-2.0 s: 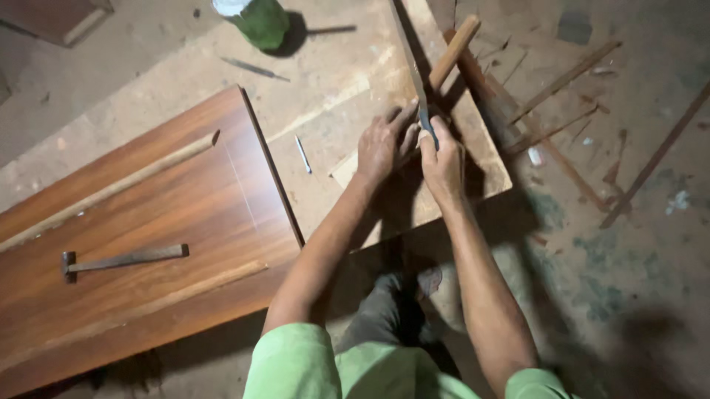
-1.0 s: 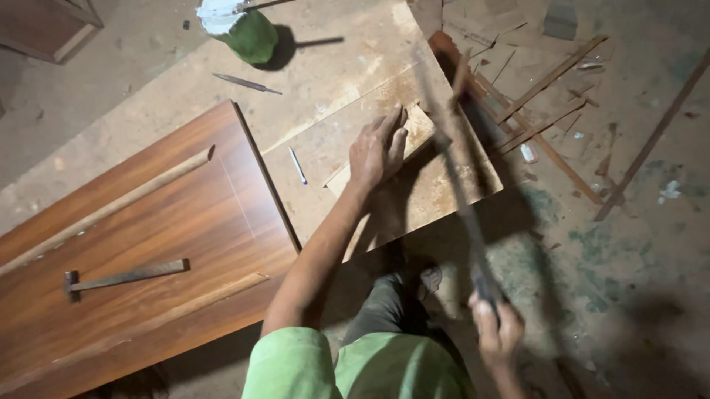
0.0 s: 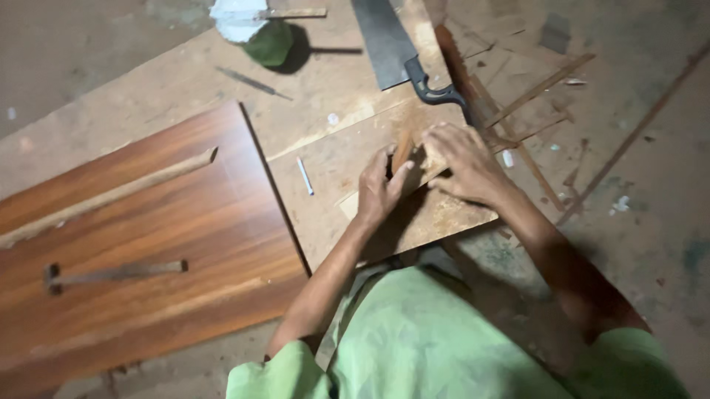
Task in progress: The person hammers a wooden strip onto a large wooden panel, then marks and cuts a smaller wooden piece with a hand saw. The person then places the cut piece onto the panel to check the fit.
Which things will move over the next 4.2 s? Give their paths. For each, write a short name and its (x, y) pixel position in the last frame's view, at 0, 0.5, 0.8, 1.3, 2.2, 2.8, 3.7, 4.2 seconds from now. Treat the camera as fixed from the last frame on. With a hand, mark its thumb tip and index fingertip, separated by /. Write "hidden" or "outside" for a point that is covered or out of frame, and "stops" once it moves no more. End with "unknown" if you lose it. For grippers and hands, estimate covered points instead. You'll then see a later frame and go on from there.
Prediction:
short mitered wooden strip: (397, 166) (405, 210) (374, 223) (279, 318) (235, 236) (226, 233) (220, 222) (219, 223)
wooden miter box: (419, 172) (413, 169) (403, 161) stops
left hand: (410, 164)/(396, 146) (410, 211)/(407, 188) (379, 234)/(380, 208) (315, 319)/(299, 284) (236, 237)/(233, 212) (230, 235)/(222, 214) (227, 221)/(217, 207) (227, 221)/(216, 206)
right hand: (433, 185)/(428, 137) (428, 186)/(420, 168) (391, 220)/(390, 221) (339, 290)/(339, 285) (251, 277)/(256, 260) (238, 277)/(244, 258) (273, 281)/(276, 266) (246, 289)/(256, 276)

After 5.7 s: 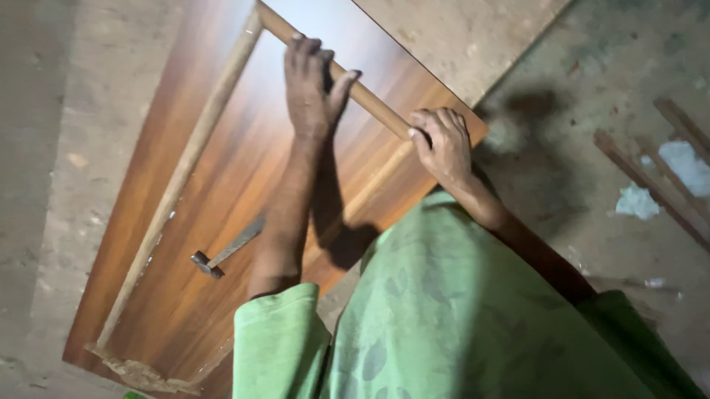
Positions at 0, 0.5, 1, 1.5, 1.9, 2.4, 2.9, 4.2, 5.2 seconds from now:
short mitered wooden strip: (338, 75) (355, 87) (355, 85) (355, 85) (361, 86) (360, 84) (365, 93) outside outside
left hand: (360, 77)/(331, 59) (366, 81)/(337, 58) (363, 76)/(340, 60) (360, 76)/(343, 67) (359, 71)/(343, 62) (369, 73)/(352, 65) (350, 55)/(304, 49) outside outside
right hand: (416, 135)/(418, 120) (400, 137)/(405, 114) (400, 140)/(402, 117) (401, 141)/(403, 118) (407, 138)/(412, 120) outside outside outside outside

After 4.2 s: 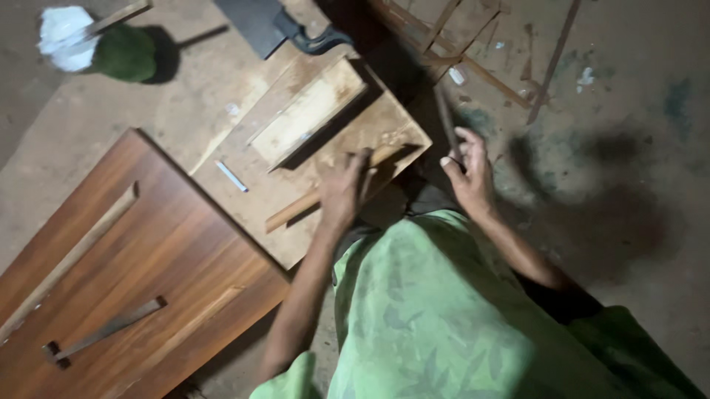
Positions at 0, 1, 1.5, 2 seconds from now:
short mitered wooden strip: (335, 188) (384, 164) (385, 164) (385, 169)
metal file: (448, 124) (465, 135) (469, 140) (467, 146)
left hand: (370, 172)/(365, 152) (437, 154)/(434, 140) (440, 158)/(437, 144) (440, 161)/(438, 146)
right hand: (448, 159)/(456, 132) (488, 157)/(470, 142) (475, 154)/(459, 142) (481, 156)/(464, 145)

